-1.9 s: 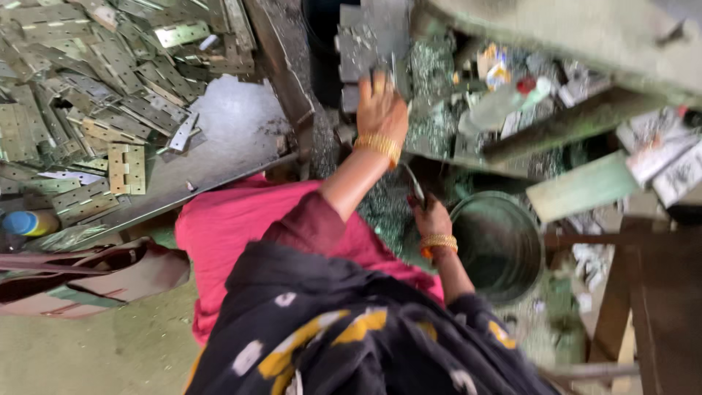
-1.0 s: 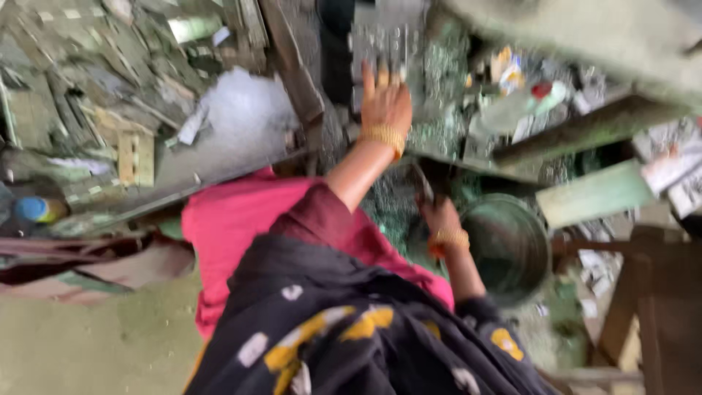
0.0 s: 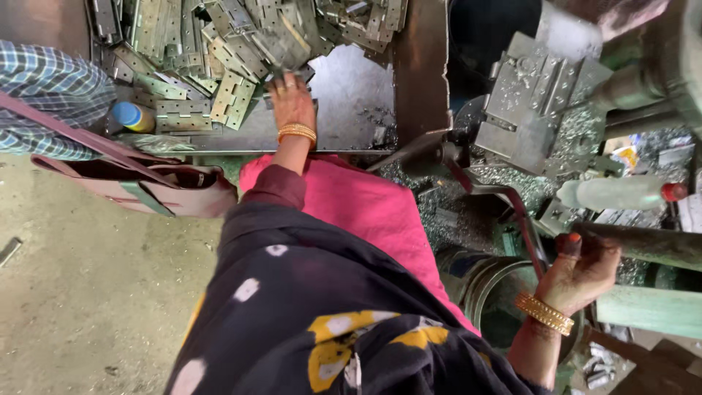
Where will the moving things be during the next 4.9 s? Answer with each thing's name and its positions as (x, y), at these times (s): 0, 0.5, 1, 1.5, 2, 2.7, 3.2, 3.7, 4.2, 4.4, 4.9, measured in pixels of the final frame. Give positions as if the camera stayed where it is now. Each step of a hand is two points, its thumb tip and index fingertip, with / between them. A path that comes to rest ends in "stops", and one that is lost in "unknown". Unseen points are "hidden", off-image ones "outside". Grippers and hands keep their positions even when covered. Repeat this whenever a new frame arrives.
bent red metal press lever: (520, 211) (524, 206) (528, 222) (523, 217) (497, 215) (493, 221) (500, 217) (515, 224) (516, 215) (505, 216) (493, 225)
steel butt hinge: (283, 46) (305, 57) stops
steel butt hinge: hidden (339, 99) (360, 97) (547, 98) (552, 82) (546, 70) (561, 59) (578, 117) (527, 128) (527, 118) (534, 100)
left hand: (299, 84)/(294, 74) (326, 102)/(321, 94) (362, 102)/(361, 87) (513, 167)/(509, 155) (523, 143)/(516, 138) (542, 113)/(537, 97) (547, 109)/(539, 95) (564, 148)/(571, 141) (528, 155)/(523, 141) (531, 144)/(523, 143) (527, 141)/(519, 137)
right hand: (574, 231)/(583, 230) (572, 227)/(582, 225) (558, 234)/(573, 234) (529, 222)/(553, 222) (495, 238)/(496, 239) (492, 233)/(499, 242) (484, 236)/(496, 242) (529, 234)/(541, 233) (515, 235)/(533, 224) (497, 243)/(509, 238) (487, 237)/(490, 244)

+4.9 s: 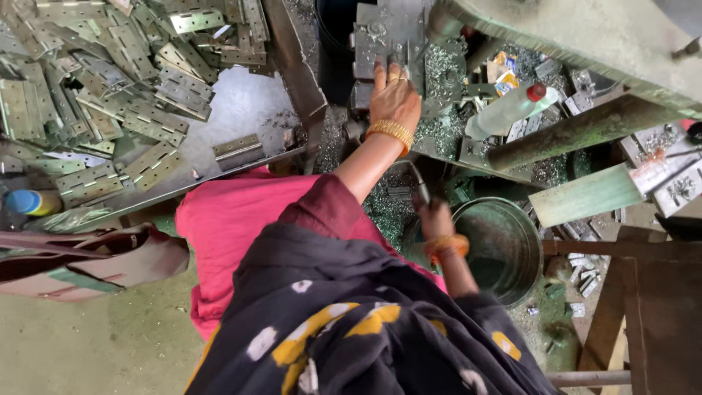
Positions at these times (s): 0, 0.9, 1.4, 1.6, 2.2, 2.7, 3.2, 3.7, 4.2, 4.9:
bent red metal press lever: (420, 181) (421, 185) (425, 166) (424, 164) (426, 168) (429, 162) (425, 181) (429, 166) (424, 171) (424, 176)
steel butt hinge: (399, 61) (402, 44) hidden hidden hidden hidden hidden hidden hidden hidden
steel butt hinge: (238, 151) (238, 151) (248, 145) (249, 135) (362, 121) (415, 51) (411, 51) (405, 57) (405, 44) (404, 44)
left hand: (408, 97)/(402, 97) (413, 83)/(412, 70) (244, 136)/(242, 126) (241, 136)/(235, 129) (354, 120)/(347, 103) (412, 116)/(405, 118) (408, 117)/(404, 115) (407, 98)/(402, 94) (401, 76)/(393, 86) (409, 77)/(406, 64)
right hand: (418, 193)/(426, 199) (412, 200)/(423, 201) (429, 181)/(443, 173) (429, 181)/(442, 172) (431, 185)/(447, 176) (426, 182)/(444, 175) (423, 193)/(435, 195) (427, 186)/(438, 188) (424, 192)/(437, 194) (427, 206)/(440, 203)

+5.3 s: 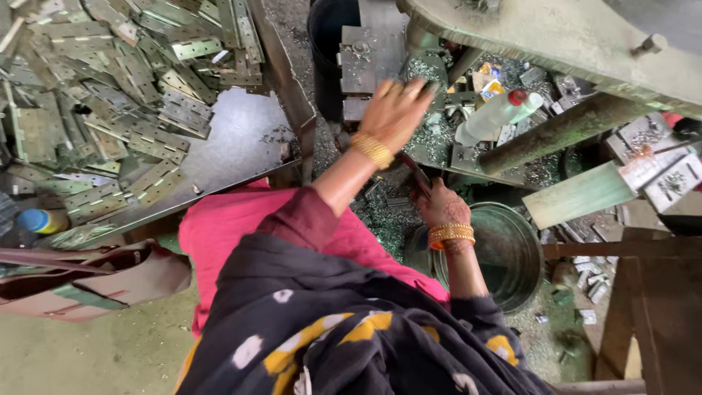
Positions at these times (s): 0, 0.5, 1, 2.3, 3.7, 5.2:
bent red metal press lever: (416, 171) (419, 170) (415, 192) (414, 178) (413, 162) (420, 170)
steel butt hinge: (423, 79) (392, 100) (388, 89) (372, 46) (167, 105) (167, 105)
steel butt hinge: hidden hidden hidden hidden (235, 150) (391, 60)
left hand: (410, 110)/(421, 97) (399, 129)/(389, 121) (400, 115)/(395, 114) (398, 89)/(396, 83) (252, 160)/(235, 145) (400, 106)/(394, 107)
right hand: (422, 199)/(435, 189) (420, 194)/(438, 189) (413, 208)/(424, 209) (418, 208)/(422, 201) (439, 159)/(450, 158) (425, 184)/(441, 174)

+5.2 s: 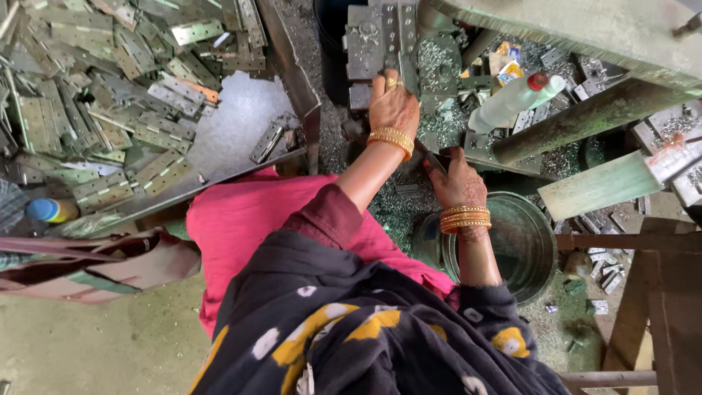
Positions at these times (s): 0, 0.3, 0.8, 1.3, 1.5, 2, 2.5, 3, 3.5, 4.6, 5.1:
bent red metal press lever: (429, 158) (420, 169) (427, 168) (420, 171) (422, 166) (426, 167) (425, 161) (424, 168) (420, 181) (424, 167) (424, 168)
steel butt hinge: (399, 42) (398, 31) (396, 31) (395, 25) (397, 5) (435, 59) (400, 81) (396, 60) (389, 49) hidden hidden
left hand: (408, 91)/(402, 92) (405, 98)/(399, 97) (397, 96)/(391, 97) (398, 71)/(395, 69) (403, 61)/(400, 55) (427, 89)/(429, 75) (410, 110)/(397, 108) (404, 95)/(400, 98) (399, 82)/(390, 76) (262, 139)/(260, 135) (264, 145)/(264, 139)
right hand: (433, 172)/(450, 162) (421, 189)/(431, 192) (426, 190)/(431, 189) (428, 196)/(427, 190) (422, 188)/(430, 191) (429, 186)/(441, 177) (429, 182)/(440, 171) (427, 189)/(436, 195) (426, 194)/(431, 195) (428, 192)/(439, 193) (431, 191)/(440, 182)

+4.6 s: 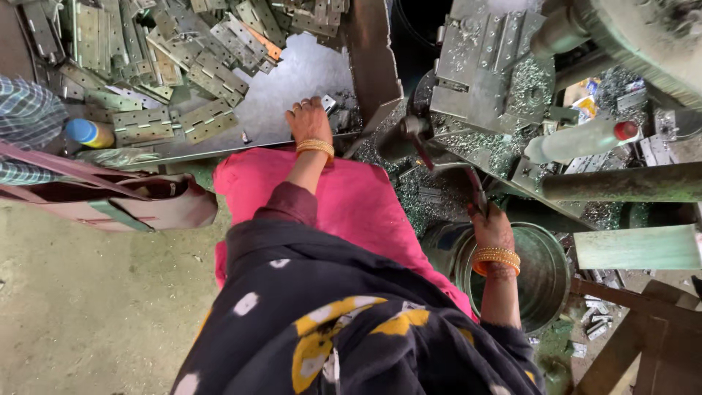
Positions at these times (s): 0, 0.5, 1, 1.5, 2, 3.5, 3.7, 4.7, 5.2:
bent red metal press lever: (475, 182) (475, 183) (482, 199) (466, 197) (458, 200) (468, 183) (475, 182) (463, 198) (464, 186)
steel butt hinge: (324, 108) (326, 116) (385, 155) (495, 92) (494, 77) (490, 107) (507, 121) (484, 102) (484, 67)
left hand: (316, 111)/(314, 106) (316, 117)/(318, 111) (380, 156)/(370, 127) (480, 143)/(478, 132) (474, 120)/(469, 117) (453, 128)/(459, 115) (479, 125)/(494, 116) (471, 118)/(465, 111) (470, 96)/(458, 102)
right hand: (471, 207)/(480, 211) (474, 207)/(485, 201) (385, 169)/(386, 158) (462, 213)/(475, 208) (458, 214)/(466, 213) (468, 201)/(478, 201) (473, 200)/(483, 198) (461, 212)/(468, 218) (461, 214)/(465, 214)

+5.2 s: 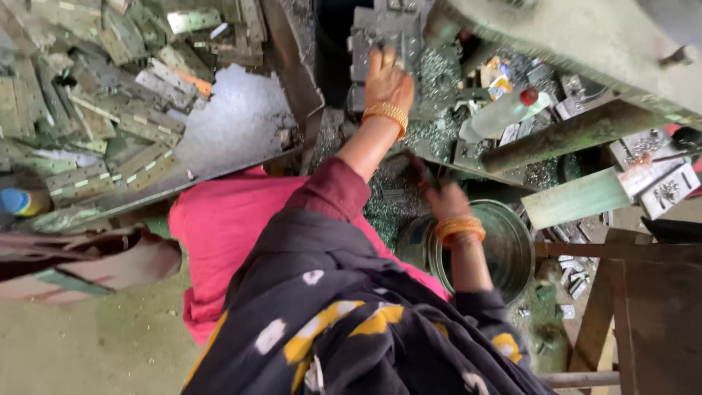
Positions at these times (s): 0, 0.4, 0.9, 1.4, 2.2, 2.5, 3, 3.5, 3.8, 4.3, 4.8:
steel butt hinge: (393, 53) (396, 43) (292, 96) hidden hidden hidden hidden hidden hidden hidden hidden
steel butt hinge: (148, 166) (148, 166) (148, 166) (156, 144) (416, 88) (408, 53) (414, 42) (409, 35) (403, 38) (401, 49) (410, 25)
left hand: (401, 83)/(392, 91) (402, 82)/(395, 82) (295, 110)/(290, 91) (177, 140)/(175, 129) (422, 121)/(417, 102) (414, 100)/(404, 94) (413, 101)/(408, 92) (411, 85)/(405, 74) (401, 90)/(397, 80) (403, 90)/(397, 90) (405, 71)/(398, 68)
right hand: (423, 196)/(428, 195) (426, 197)/(429, 198) (460, 174)/(464, 174) (439, 165)/(443, 159) (425, 185)/(440, 178) (430, 182)/(441, 180) (429, 191)/(436, 190) (427, 183)/(441, 186) (429, 180)/(444, 183) (422, 195)/(431, 197) (424, 189)/(434, 196)

